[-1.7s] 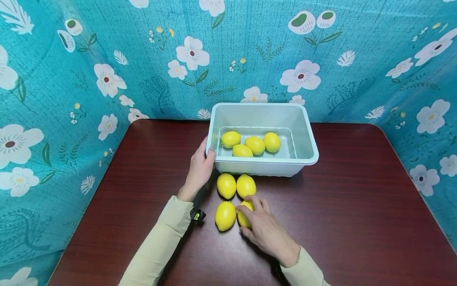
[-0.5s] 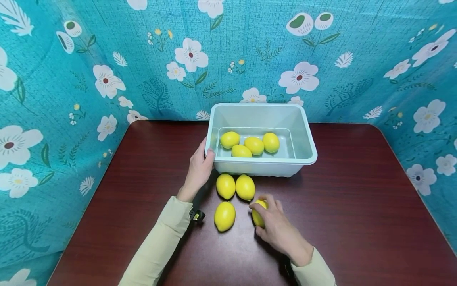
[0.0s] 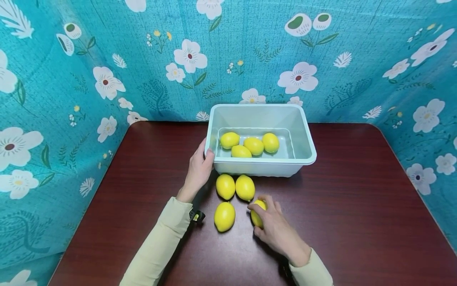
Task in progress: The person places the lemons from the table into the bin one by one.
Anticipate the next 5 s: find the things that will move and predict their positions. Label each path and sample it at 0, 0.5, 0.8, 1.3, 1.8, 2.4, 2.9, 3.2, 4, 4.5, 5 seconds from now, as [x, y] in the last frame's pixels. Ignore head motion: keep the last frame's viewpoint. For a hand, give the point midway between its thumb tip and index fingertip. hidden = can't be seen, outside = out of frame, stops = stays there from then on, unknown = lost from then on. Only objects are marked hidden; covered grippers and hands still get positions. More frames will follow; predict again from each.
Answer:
yellow lemon: [259, 213] [258, 213] [260, 211] [261, 209] [262, 204] [265, 198] [267, 194] [271, 188] [284, 171] [290, 160] [297, 147]
right hand: [256, 219] [256, 218] [257, 216] [258, 212] [259, 207] [262, 202] [265, 196] [268, 189] [282, 173] [289, 163] [296, 150]

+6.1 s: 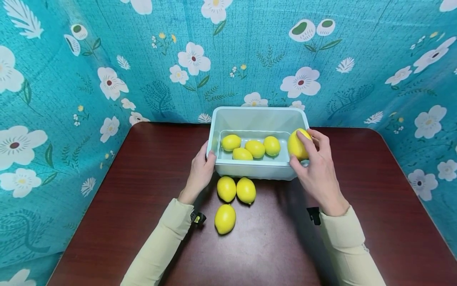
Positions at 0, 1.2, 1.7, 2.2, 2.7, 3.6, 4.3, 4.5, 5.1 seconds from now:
yellow lemon: [299, 145] [285, 158] stops
left hand: [215, 145] [215, 144] [215, 145] [216, 145] [218, 145] [222, 196] [240, 218] [242, 221] [243, 227]
right hand: [299, 146] [303, 148] [306, 140] [308, 139] stops

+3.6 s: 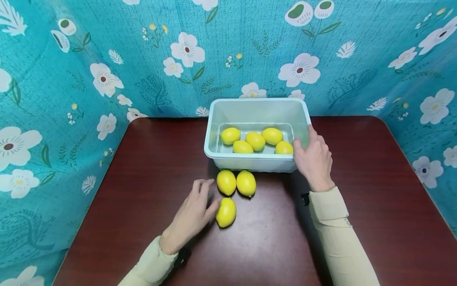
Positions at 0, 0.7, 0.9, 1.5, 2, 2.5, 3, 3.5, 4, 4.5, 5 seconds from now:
yellow lemon: [226, 212] [229, 211] [231, 213] [233, 216] [232, 215] [232, 215] [235, 214] [236, 213] [235, 208] [235, 203] [235, 202]
left hand: [220, 191] [240, 213] [241, 215] [243, 221] [242, 219] [242, 217] [245, 217] [247, 216] [246, 209] [246, 203] [245, 202]

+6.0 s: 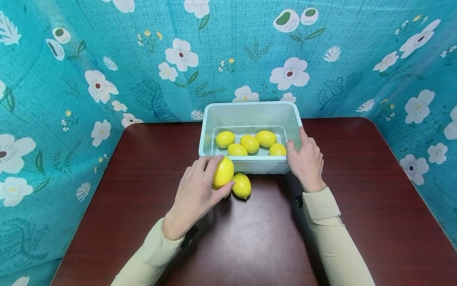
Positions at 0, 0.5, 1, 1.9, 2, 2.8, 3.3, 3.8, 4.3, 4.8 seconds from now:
yellow lemon: [222, 172] [219, 157] [219, 144] [222, 145] [219, 156] hidden hidden hidden hidden hidden
left hand: [232, 171] [227, 154] [226, 142] [228, 138] [228, 139] [225, 150] [224, 162] [223, 175] [228, 182] [231, 184]

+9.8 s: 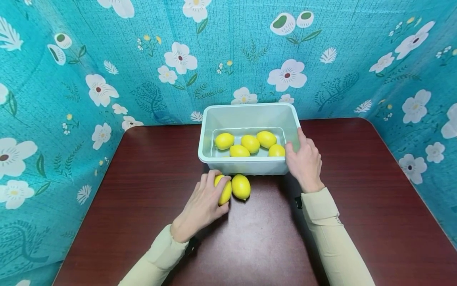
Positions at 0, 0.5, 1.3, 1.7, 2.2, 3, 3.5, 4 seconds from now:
yellow lemon: [221, 190] [222, 185] [228, 174] [230, 165] [236, 156] [246, 143] [253, 142] [258, 144]
left hand: [231, 191] [232, 187] [238, 175] [240, 166] [247, 156] [256, 143] [264, 144] [267, 141]

